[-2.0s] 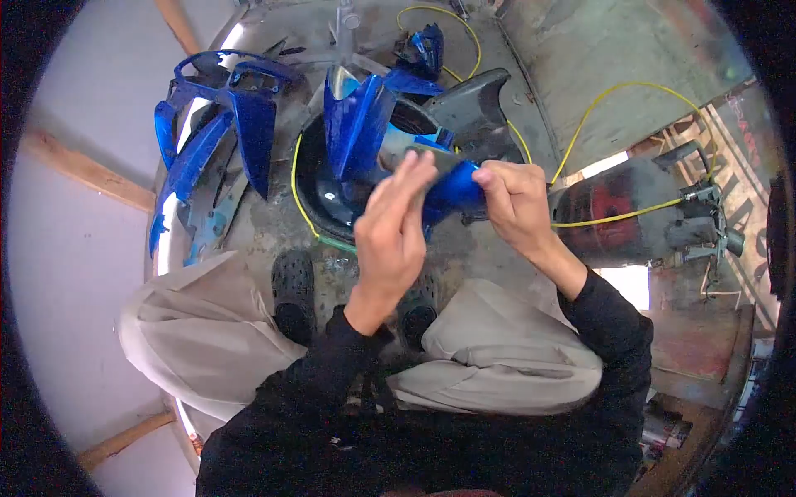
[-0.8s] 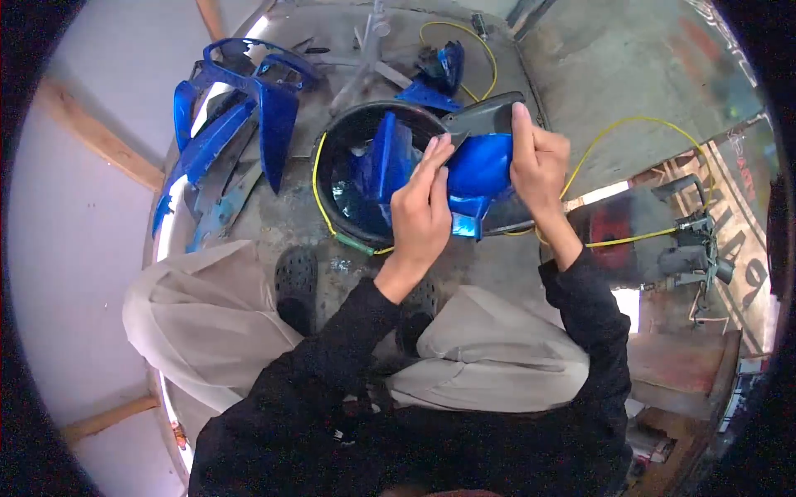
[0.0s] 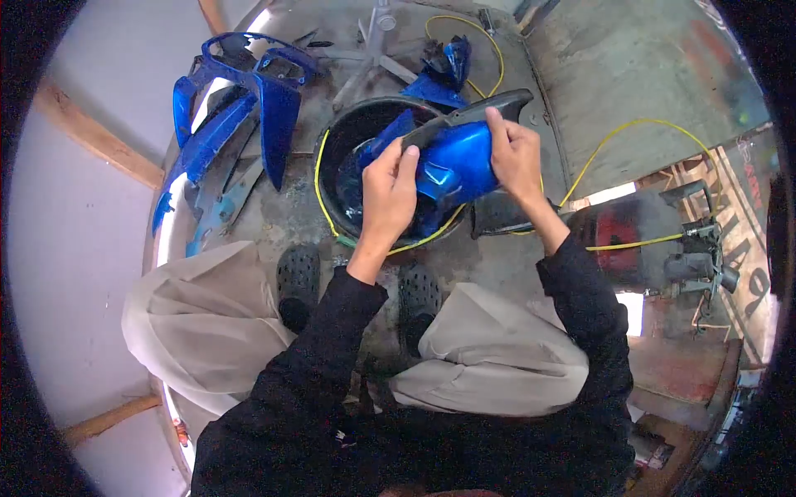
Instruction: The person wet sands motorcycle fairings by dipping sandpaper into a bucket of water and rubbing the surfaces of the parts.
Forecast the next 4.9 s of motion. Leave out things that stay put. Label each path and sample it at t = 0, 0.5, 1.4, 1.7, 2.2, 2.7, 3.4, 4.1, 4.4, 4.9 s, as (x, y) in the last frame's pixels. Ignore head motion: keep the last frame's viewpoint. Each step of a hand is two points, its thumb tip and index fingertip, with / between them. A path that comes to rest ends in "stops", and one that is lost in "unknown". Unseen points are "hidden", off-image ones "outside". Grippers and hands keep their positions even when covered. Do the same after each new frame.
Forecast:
blue motorcycle handlebar cowl: (442, 162) (425, 153) (408, 158) (407, 162) (406, 163) (415, 158) (398, 171) (422, 157) (412, 162) (407, 163)
folded gray sandpaper: (420, 137) (412, 130) (388, 145) (382, 150) (385, 150) (394, 140) (342, 154) (391, 153) (383, 151) (361, 146)
left hand: (414, 148)/(419, 134) (401, 155)/(400, 133) (390, 164)/(387, 140) (384, 168)/(382, 146) (383, 166)/(379, 145) (390, 161)/(388, 137) (332, 155)/(333, 146) (395, 166)/(391, 159) (389, 151)/(385, 134) (373, 147)/(358, 127)
right hand: (488, 112)/(494, 141) (430, 92)/(436, 107) (435, 87)/(447, 125) (434, 99)/(450, 134) (439, 106)/(450, 134) (447, 102)/(459, 129) (434, 112)/(446, 137) (453, 102)/(463, 129) stops

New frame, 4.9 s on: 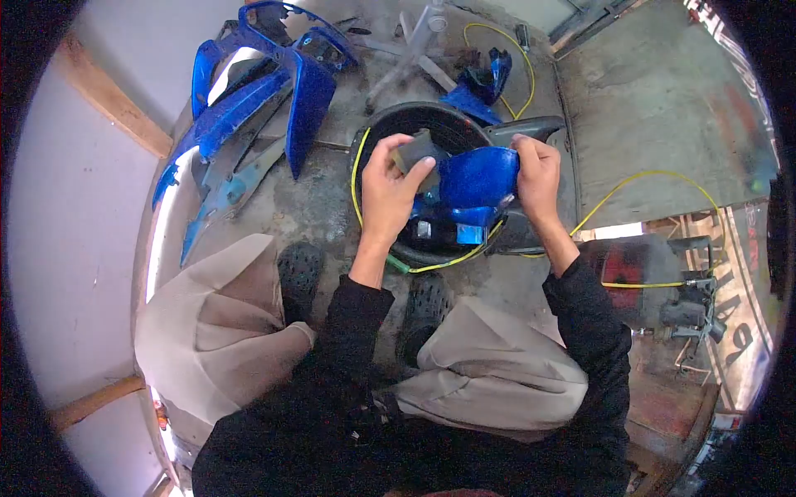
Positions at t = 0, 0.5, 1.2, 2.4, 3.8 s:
folded gray sandpaper: (417, 158) (431, 164) (434, 169) (435, 180) (434, 161)
left hand: (431, 162)/(415, 136) (442, 164)/(435, 162) (444, 175)/(441, 169) (444, 174)/(440, 169) (445, 159)/(439, 155)

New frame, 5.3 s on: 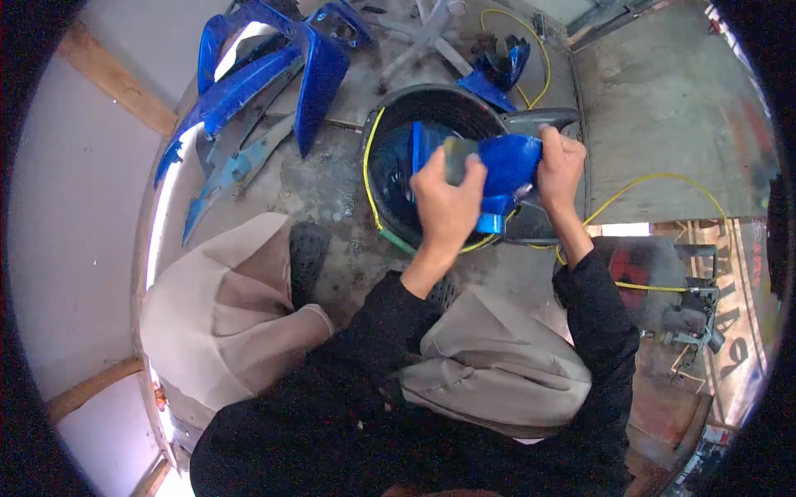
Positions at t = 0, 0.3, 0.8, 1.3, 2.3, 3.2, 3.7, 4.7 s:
folded gray sandpaper: (459, 159) (456, 161) (443, 158) (440, 161) (464, 165) (442, 133) (467, 140) (455, 143)
left hand: (472, 156)/(470, 156) (467, 161)/(463, 159) (457, 152)/(454, 153) (455, 153)/(451, 154) (478, 160)/(476, 160) (444, 147)/(442, 130) (464, 154)/(461, 140) (454, 158)/(451, 145)

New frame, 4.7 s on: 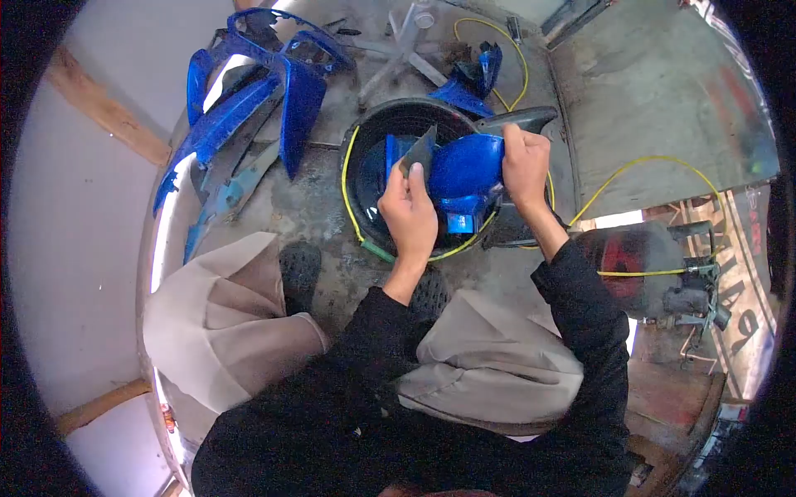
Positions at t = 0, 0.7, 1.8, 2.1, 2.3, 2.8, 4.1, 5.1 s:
blue motorcycle handlebar cowl: (450, 173) (454, 173) (451, 175) (447, 177) (465, 176) (472, 159) (488, 160) (482, 152)
folded gray sandpaper: (420, 152) (430, 152) (419, 153) (412, 156) (446, 158) (391, 154) hidden (392, 142)
left hand: (421, 166)/(418, 154) (427, 163)/(426, 149) (416, 160)/(414, 150) (411, 164)/(408, 158) (439, 171)/(437, 164) (377, 155)/(373, 152) (389, 193)/(382, 196) (391, 144)/(387, 135)
right hand: (509, 122)/(514, 158) (506, 122)/(511, 155) (504, 125)/(511, 159) (501, 129)/(505, 162) (505, 127)/(511, 161) (541, 111)/(533, 141) (565, 87)/(557, 130) (552, 86)/(553, 134)

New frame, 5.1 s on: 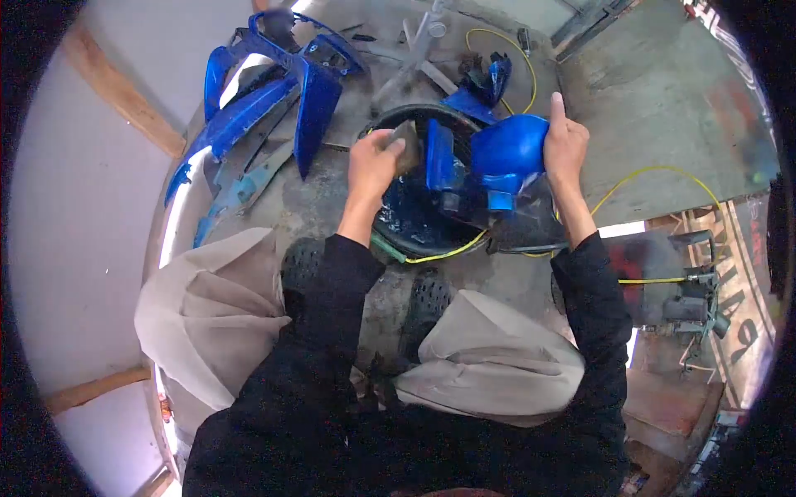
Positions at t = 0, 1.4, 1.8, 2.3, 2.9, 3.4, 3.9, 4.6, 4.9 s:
blue motorcycle handlebar cowl: (488, 155) (479, 163) (488, 165) (468, 170) (451, 173) (453, 172) (463, 172) (455, 176) (451, 177)
folded gray sandpaper: (403, 144) (465, 137) (478, 134) (446, 138) (421, 151) (402, 152) (443, 149) (439, 151) (432, 156)
left hand: (403, 145)/(398, 137) (462, 160)/(460, 136) (468, 160)/(471, 130) (446, 163)/(446, 137) (414, 160)/(415, 149) (405, 155)/(398, 144) (444, 172)/(444, 150) (432, 172)/(432, 155) (427, 168)/(424, 160)
right hand: (555, 94)/(555, 140) (530, 112)/(527, 155) (515, 114)/(516, 157) (508, 115)/(511, 157) (506, 116)/(510, 159) (511, 116)/(513, 157) (505, 117)/(510, 158) (500, 121)/(508, 162) (497, 120)/(505, 159)

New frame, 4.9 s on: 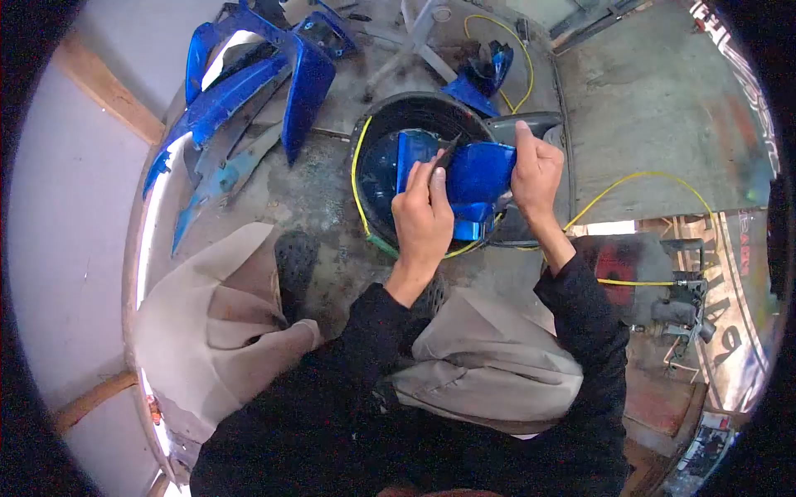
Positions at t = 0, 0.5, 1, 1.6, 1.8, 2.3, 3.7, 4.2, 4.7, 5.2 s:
folded gray sandpaper: (445, 155) (448, 157) (412, 161) (435, 159) (443, 166) (436, 171) (446, 172) (440, 180) (436, 174) (450, 176)
left hand: (441, 168)/(435, 158) (444, 175)/(442, 162) (402, 158)/(411, 156) (442, 158)/(444, 144) (446, 166)/(444, 157) (451, 173)/(444, 170) (454, 180)/(451, 175) (448, 176)/(447, 177) (446, 170)/(445, 172) (457, 175)/(450, 179)

